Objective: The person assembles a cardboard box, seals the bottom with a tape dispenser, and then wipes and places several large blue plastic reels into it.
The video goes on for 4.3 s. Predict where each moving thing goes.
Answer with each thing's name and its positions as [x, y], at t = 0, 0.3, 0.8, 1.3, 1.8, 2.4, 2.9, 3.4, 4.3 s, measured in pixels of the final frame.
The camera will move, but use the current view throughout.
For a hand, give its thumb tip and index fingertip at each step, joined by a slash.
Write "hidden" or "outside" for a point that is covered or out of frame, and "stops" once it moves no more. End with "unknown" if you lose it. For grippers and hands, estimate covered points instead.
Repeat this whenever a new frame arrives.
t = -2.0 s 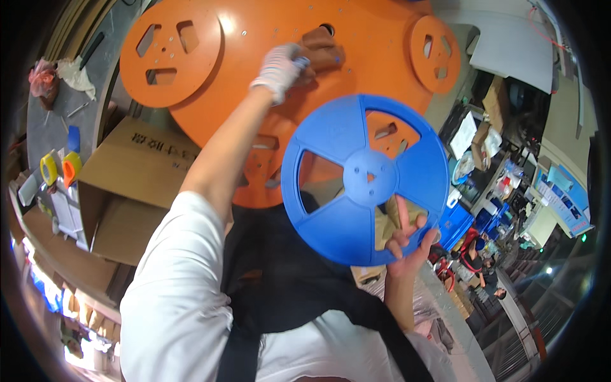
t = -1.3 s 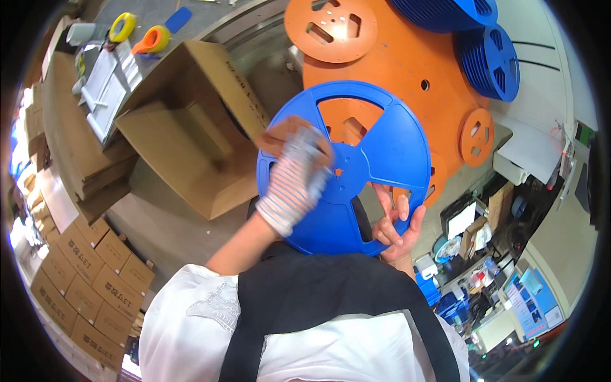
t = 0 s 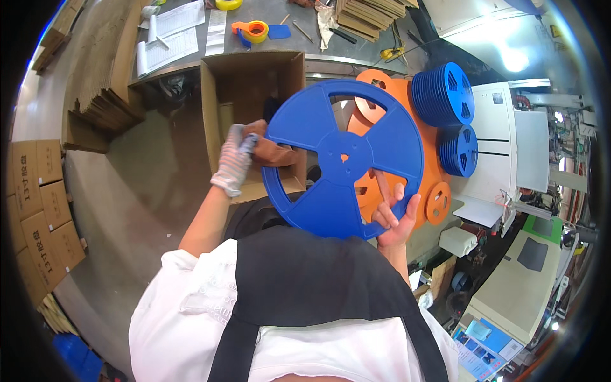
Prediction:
brown wiping cloth: [267, 146] [230, 155] [225, 177] [242, 207] [235, 191] [254, 183] hidden hidden [242, 179]
blue plastic reel: [345, 158] [344, 133] [345, 134] [307, 124] [256, 121] [281, 134] hidden hidden hidden
stack of blue plastic reels: [444, 95] [444, 95] [444, 95] [444, 95] [444, 95] [444, 95] [444, 95] [448, 97] [357, 152]
blue plastic reel: [459, 93] [459, 93] [459, 93] [459, 93] [459, 93] [459, 93] [459, 93] [453, 95] [358, 144]
left hand: [251, 135]/[250, 131] [229, 146]/[212, 126] [276, 187]/[289, 169] [243, 175]/[252, 167] [233, 162]/[236, 155] [257, 166]/[251, 157] [279, 207]/[273, 201] [283, 223]/[272, 219] [227, 165]/[228, 162]
right hand: [419, 192]/[401, 196] [424, 173]/[405, 170] [440, 170]/[410, 157] [407, 192]/[392, 184] [386, 198]/[374, 193] [397, 193]/[388, 190] [435, 91]/[440, 93] [418, 84]/[419, 88] [429, 171]/[415, 166]

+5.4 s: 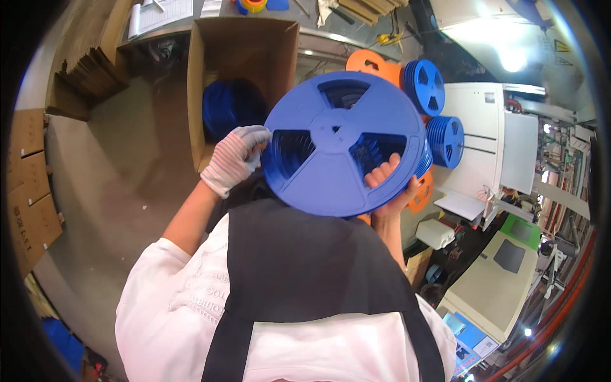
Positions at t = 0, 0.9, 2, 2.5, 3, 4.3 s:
brown wiping cloth: [258, 148] [195, 181] [230, 154] [244, 105] [327, 107] [208, 185]
stack of blue plastic reels: [344, 141] [348, 148] [355, 152] [353, 140] [345, 135] [353, 151]
blue plastic reel: [335, 130] [238, 81] [237, 108] hidden hidden hidden
blue plastic reel: hidden [338, 139] [345, 140] [349, 135] [336, 125] [251, 94]
left hand: [260, 150]/[271, 137] [185, 146]/[193, 136] [228, 132]/[224, 123] [238, 94]/[232, 81] [341, 147]/[356, 131] [202, 145]/[210, 136]
right hand: [417, 176]/[397, 171] [408, 171]/[391, 160] [413, 185]/[397, 174] [433, 192]/[412, 187] [422, 177]/[397, 172] [405, 167]/[392, 156]

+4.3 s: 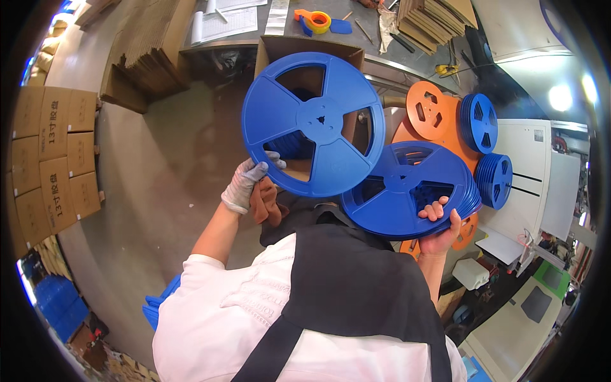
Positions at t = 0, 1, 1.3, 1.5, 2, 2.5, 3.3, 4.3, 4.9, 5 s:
brown wiping cloth: [266, 202] [304, 160] [346, 148] [405, 145] [400, 153] [281, 170] [285, 203] [302, 171] [287, 171] [290, 171]
stack of blue plastic reels: [409, 188] [418, 179] [411, 177] [407, 173] [410, 183] [413, 187] [421, 197] [421, 193] [428, 192] [431, 189]
blue plastic reel: [402, 179] [415, 177] [402, 173] [400, 165] [402, 174] [408, 179] [344, 123] [313, 124] hidden hidden
blue plastic reel: hidden hidden hidden hidden hidden hidden [411, 185] [412, 183] [422, 184] [428, 183]
left hand: [267, 163]/[275, 155] [310, 156]/[314, 134] [354, 141]/[352, 122] [421, 173]/[433, 160] [410, 177]/[423, 171] [319, 191]/[342, 175] [287, 170]/[296, 163] [302, 144]/[305, 142] [292, 152]/[285, 137] [293, 152]/[289, 134]
right hand: [455, 211]/[445, 200] [479, 244]/[464, 238] [471, 236]/[455, 230] [465, 236]/[445, 231] [459, 240]/[440, 234] [474, 237]/[459, 232] [455, 204]/[446, 191] [452, 218]/[443, 208] [471, 238]/[458, 232] [480, 244]/[465, 238]

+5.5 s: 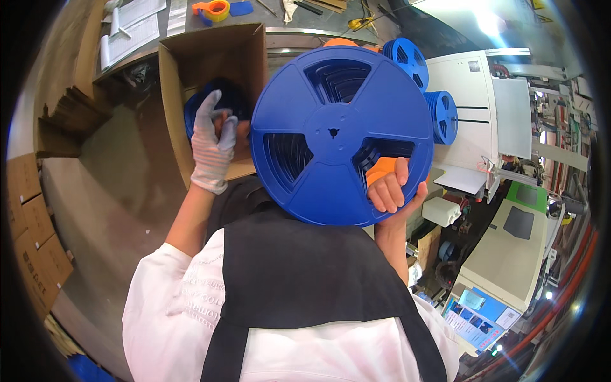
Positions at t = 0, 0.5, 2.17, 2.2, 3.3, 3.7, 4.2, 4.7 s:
brown wiping cloth: [234, 132] [310, 110] [212, 151] [213, 153] [301, 126] [291, 141] [256, 136] [259, 173]
stack of blue plastic reels: [340, 136] [331, 139] [334, 144] [335, 145] [328, 136] [337, 134] [340, 135] [353, 144]
blue plastic reel: [333, 133] [322, 132] [313, 113] [312, 112] [323, 123] [330, 121] stops
left hand: [234, 121]/[226, 95] [345, 133]/[358, 110] [250, 173]/[267, 157] [248, 171]/[267, 156] [321, 176]/[331, 161] [293, 181]/[311, 168] [267, 184]/[286, 172] [260, 177]/[264, 165]
right hand: [427, 182]/[406, 182] [414, 186]/[387, 185] [411, 136]/[377, 120] [409, 139]/[379, 122] [407, 145]/[390, 137] [414, 146]/[398, 140] [424, 154]/[408, 148] [417, 132]/[396, 123]

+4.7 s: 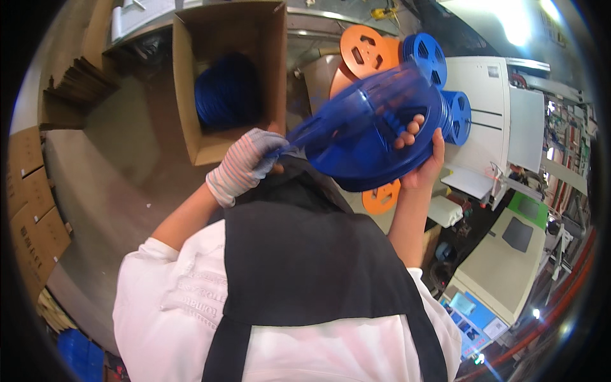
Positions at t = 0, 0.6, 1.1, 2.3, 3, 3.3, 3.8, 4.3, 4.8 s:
brown wiping cloth: [275, 153] [228, 167] [216, 149] [249, 83] [263, 124] [238, 160] [229, 159] [217, 144] [244, 125]
stack of blue plastic reels: [374, 134] [370, 149] [373, 150] [369, 115] [361, 127] [384, 140] [373, 139] [372, 142] [380, 136]
blue plastic reel: [355, 108] [271, 69] [213, 105] hidden hidden hidden hidden hidden hidden
blue plastic reel: hidden [363, 140] [364, 139] [365, 109] [348, 107] [304, 83] [285, 74] [226, 83] hidden
left hand: [276, 157]/[281, 145] [220, 138]/[224, 126] [209, 128]/[209, 125] [239, 85]/[233, 67] [279, 158]/[295, 145] [240, 134]/[247, 123] [219, 129]/[227, 117] [217, 115]/[219, 109] [242, 111]/[239, 96]
right hand: [439, 131]/[420, 119] [411, 156]/[401, 151] [404, 159]/[396, 154] [447, 174]/[431, 169] [433, 122]/[409, 107] [419, 135]/[403, 126] [410, 145]/[399, 138] [409, 147]/[398, 142] [429, 161]/[416, 157]

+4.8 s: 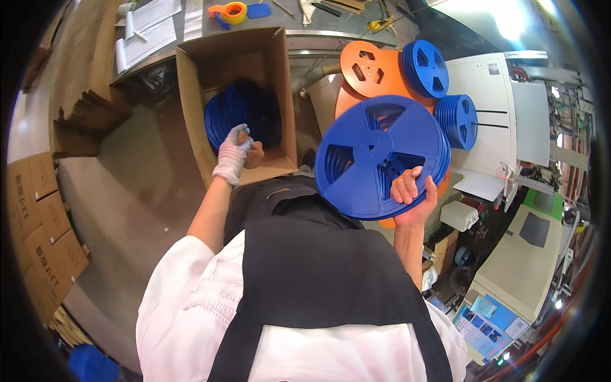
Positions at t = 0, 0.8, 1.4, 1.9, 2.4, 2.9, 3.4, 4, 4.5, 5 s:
brown wiping cloth: [252, 153] [288, 133] [288, 132] [287, 134] [289, 147] [239, 163] [253, 196] [226, 182] [264, 159] [261, 183]
stack of blue plastic reels: [381, 156] [352, 146] [348, 152] [350, 156] [353, 155] [363, 149] [398, 161] [374, 162] [376, 163] [378, 144]
blue plastic reel: [372, 148] [340, 141] [335, 145] [335, 148] [342, 148] [360, 133] [304, 109] [228, 123] [277, 117] hidden
left hand: [249, 140]/[244, 126] [336, 154]/[331, 143] [323, 153]/[323, 143] [322, 142]/[323, 142] [317, 167]/[317, 158] [279, 176]/[301, 159] [250, 171]/[256, 159] [223, 158]/[226, 151] [264, 140]/[252, 125] [249, 176]/[258, 174]
right hand: [431, 175]/[418, 173] [431, 192]/[410, 191] [425, 195]/[406, 194] [423, 199]/[405, 197] [429, 198]/[413, 197] [453, 168]/[436, 170] [421, 157]/[408, 149] [419, 165]/[399, 163] [426, 176]/[401, 173] [456, 196]/[439, 191]

